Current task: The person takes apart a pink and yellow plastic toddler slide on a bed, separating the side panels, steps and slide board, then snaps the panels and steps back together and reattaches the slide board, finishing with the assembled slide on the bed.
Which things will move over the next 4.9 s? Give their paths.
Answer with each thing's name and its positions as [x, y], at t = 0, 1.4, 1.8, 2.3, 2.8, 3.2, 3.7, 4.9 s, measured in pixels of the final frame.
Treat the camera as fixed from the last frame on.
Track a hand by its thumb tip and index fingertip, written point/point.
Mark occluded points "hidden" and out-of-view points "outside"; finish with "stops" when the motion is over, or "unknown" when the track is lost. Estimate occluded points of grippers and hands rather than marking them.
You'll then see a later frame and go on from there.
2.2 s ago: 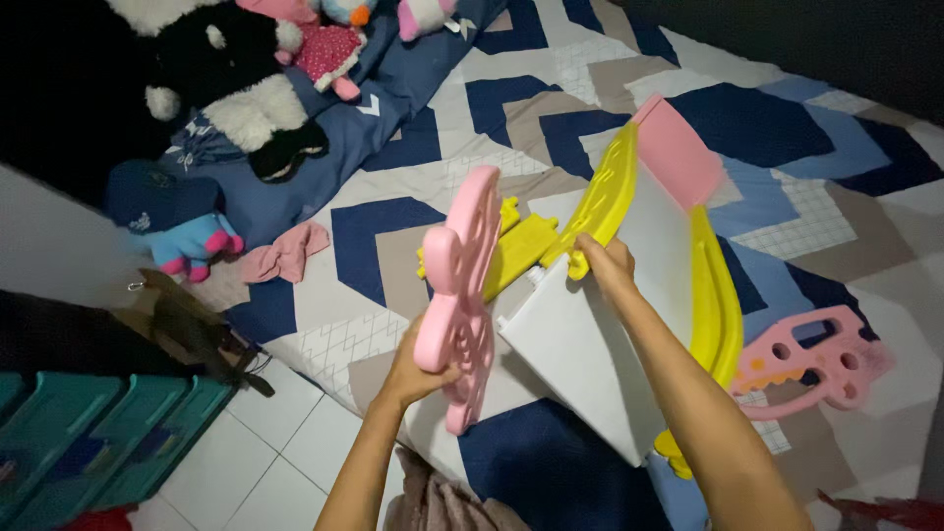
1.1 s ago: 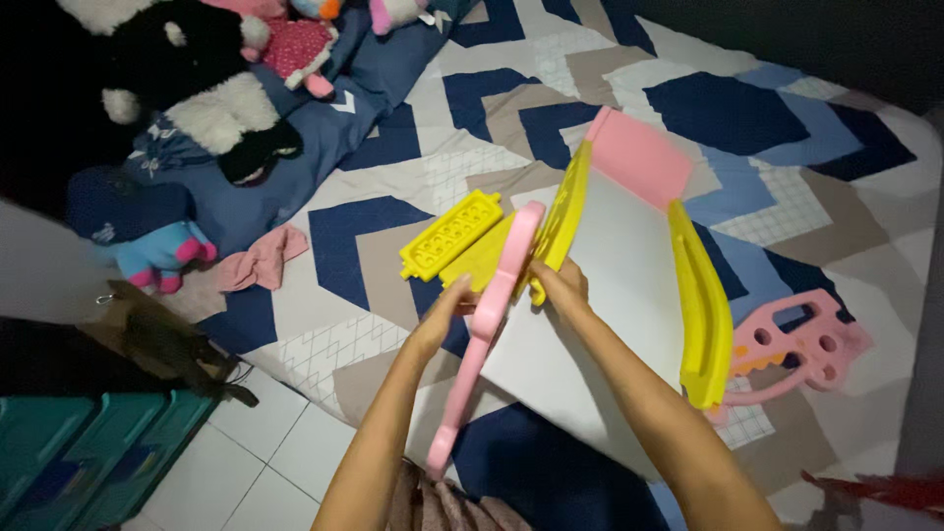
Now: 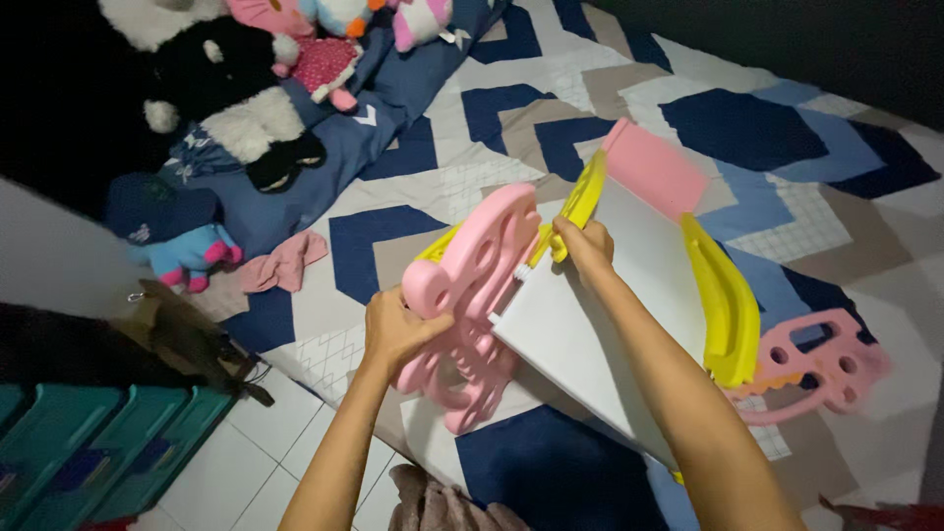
pink giraffe side panel: [469, 302] [439, 216] [415, 189] [465, 260] [484, 337] [488, 342] [480, 339] [476, 350]
white slide board with yellow rails: [627, 280] [610, 224] [604, 194] [660, 182] [670, 219] [679, 237] [683, 235] [698, 242]
left hand: [450, 315]/[432, 301] [444, 268]/[444, 230] [433, 242]/[443, 206] [482, 352]/[509, 331] [522, 440]/[542, 422] [530, 464]/[559, 428] [564, 401]/[544, 319] [603, 390]/[573, 315]
right hand: [556, 220]/[556, 233] [559, 145]/[548, 162] [577, 140]/[558, 143] [632, 266]/[628, 262] [639, 314]/[620, 309] [617, 337]/[623, 329] [620, 346]/[630, 335] [613, 364]/[645, 344]

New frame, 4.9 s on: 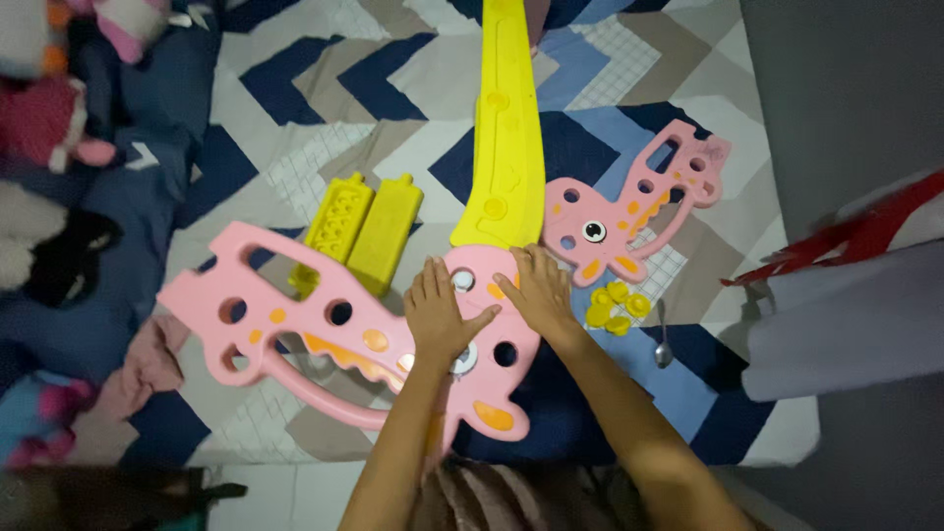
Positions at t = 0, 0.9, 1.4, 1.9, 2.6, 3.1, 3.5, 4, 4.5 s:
pink giraffe side panel: [369, 339] [362, 335] [378, 325] stops
yellow plastic screw cap: hidden hidden [555, 285] [558, 289] [497, 256] [490, 262] [482, 270] [464, 267] [467, 264]
left hand: [497, 307]/[438, 258] [543, 323]/[496, 271] [539, 303]/[491, 269] [502, 297]/[485, 269] [471, 312]/[444, 249] [475, 315]/[441, 247] [478, 319]/[444, 249] [478, 316]/[444, 244] [484, 312]/[446, 245]
right hand: [496, 279]/[513, 247] [523, 274]/[527, 252] [566, 297]/[555, 276] [555, 297]/[550, 288] [503, 251]/[510, 235] [488, 278]/[510, 256] [487, 288]/[496, 268] [483, 279]/[471, 257] [478, 288]/[464, 252]

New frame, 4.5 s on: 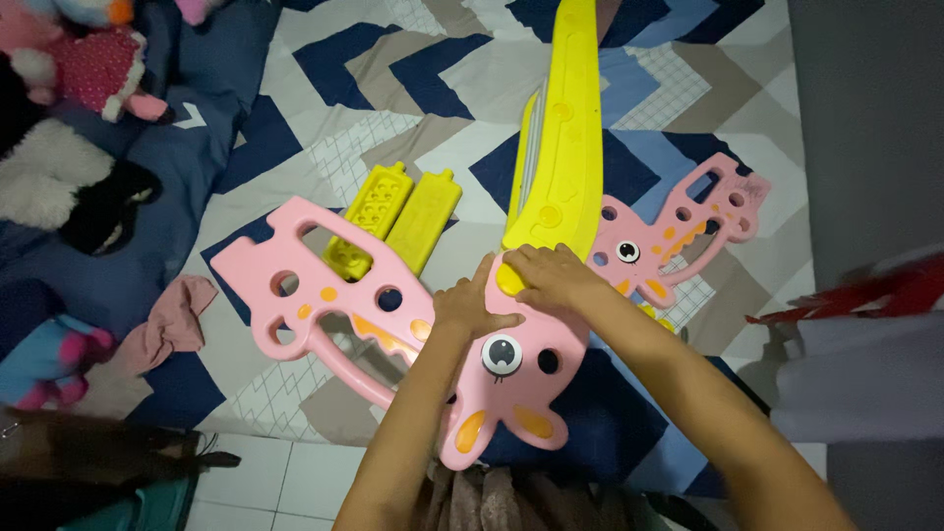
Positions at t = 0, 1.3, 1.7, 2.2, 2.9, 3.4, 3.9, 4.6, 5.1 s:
left hand: [522, 326]/[490, 253] [521, 326]/[489, 253] [521, 326]/[488, 252] [517, 323]/[486, 252] [522, 327]/[487, 257] [518, 328]/[480, 257] [518, 332]/[475, 263] [513, 348]/[470, 274] [515, 348]/[470, 274]
right hand: [520, 301]/[509, 263] [505, 303]/[504, 252] [501, 294]/[502, 249] [512, 300]/[511, 263] [497, 293]/[518, 264] [509, 293]/[505, 285] [489, 278]/[522, 268] [491, 281]/[506, 258] [490, 289]/[514, 261]

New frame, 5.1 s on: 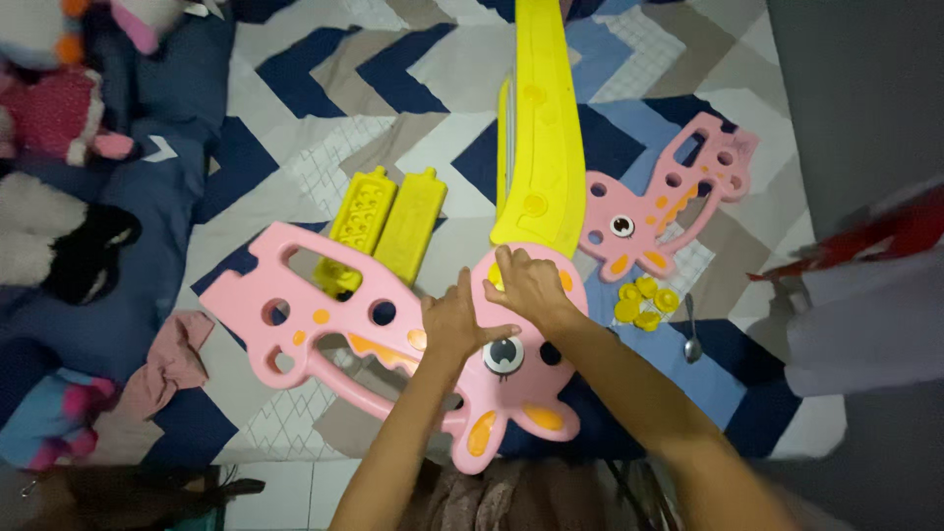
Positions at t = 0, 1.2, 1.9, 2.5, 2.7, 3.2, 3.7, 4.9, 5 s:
pink giraffe side panel: [404, 333] [407, 322] [403, 317] [395, 308] [394, 306] [414, 274] [374, 256] [241, 318] [252, 325]
white slide board with yellow rails: [540, 130] [540, 130] [540, 130] [519, 124] [516, 123] [512, 137] [482, 137] [264, 84] [246, 94]
yellow plastic screw cap: [501, 276] [504, 260] [495, 250] [483, 247] [485, 242] [431, 171] hidden hidden hidden
left hand: [518, 338]/[463, 271] [419, 322]/[363, 287] [399, 397]/[393, 376] [431, 400]/[435, 378] [435, 397]/[441, 372] [446, 327]/[445, 297] [406, 273]/[399, 284] [194, 319]/[195, 326] [202, 330]/[220, 341]
right hand: [486, 282]/[507, 251] [507, 284]/[506, 251] [514, 278]/[513, 246] [537, 298]/[535, 304] [544, 295]/[532, 303] [574, 248]/[570, 248] [547, 193]/[540, 200] [240, 221]/[272, 212] [240, 241]/[274, 233]

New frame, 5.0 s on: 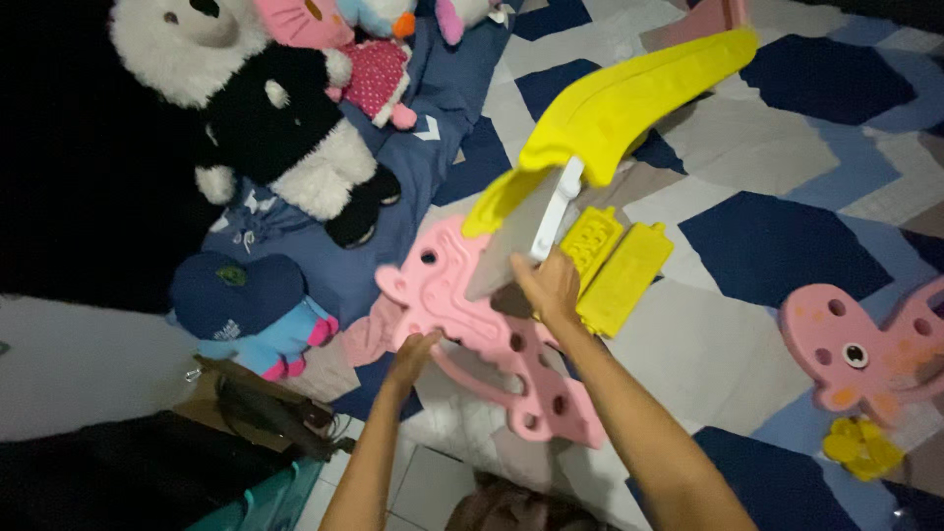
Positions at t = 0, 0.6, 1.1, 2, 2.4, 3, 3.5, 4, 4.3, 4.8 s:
pink giraffe side panel: [484, 332] [505, 349] stops
white slide board with yellow rails: [597, 133] [578, 159] stops
yellow plastic step: [584, 248] [584, 248] [584, 264] [617, 310] [597, 329] [575, 320] [571, 332] [553, 339] [552, 341] [566, 344]
left hand: [445, 321]/[439, 331] [504, 352]/[504, 345] [567, 326]/[560, 304] [590, 326]/[594, 294] [574, 324]/[564, 274] [504, 343]/[495, 312] [492, 354]/[487, 327] [492, 360]/[489, 334] [499, 363]/[495, 335] [505, 360]/[501, 330]
right hand: [514, 255]/[539, 256] [552, 306]/[567, 297] [634, 333]/[631, 335] [615, 330]/[623, 286] [589, 323]/[603, 293] [590, 329]/[596, 306] [578, 333]/[596, 326] [562, 333]/[575, 351] [556, 335]/[572, 335] [564, 343]/[599, 346]

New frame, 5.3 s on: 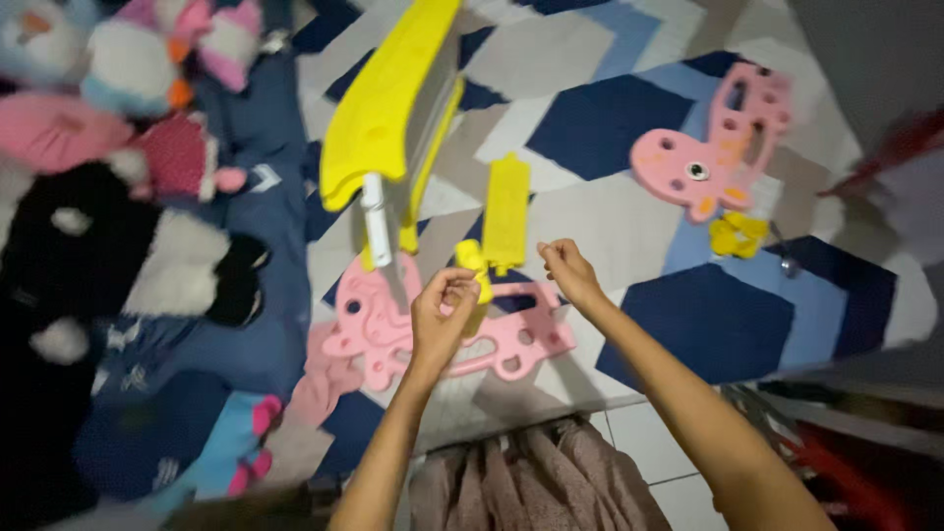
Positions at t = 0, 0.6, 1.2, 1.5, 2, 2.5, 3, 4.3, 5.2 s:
pink giraffe side panel: [720, 148] [720, 148] [720, 148] [720, 158] [743, 110] [711, 150] [614, 228] [500, 214] [467, 250]
left hand: [472, 292]/[469, 278] [658, 246]/[659, 240] [673, 230]/[670, 226] [665, 234]/[660, 230] [653, 222]/[651, 217] [598, 211]/[582, 193] [600, 299]/[567, 267] [516, 295]/[485, 277] [315, 305]/[319, 297]
right hand: [540, 243]/[547, 252] [772, 233]/[759, 239] [725, 206]/[728, 212] [717, 204]/[717, 213] [721, 145]/[718, 134] [724, 134]/[722, 112] [609, 209]/[601, 204] [522, 157]/[530, 183] [473, 203]/[489, 209]

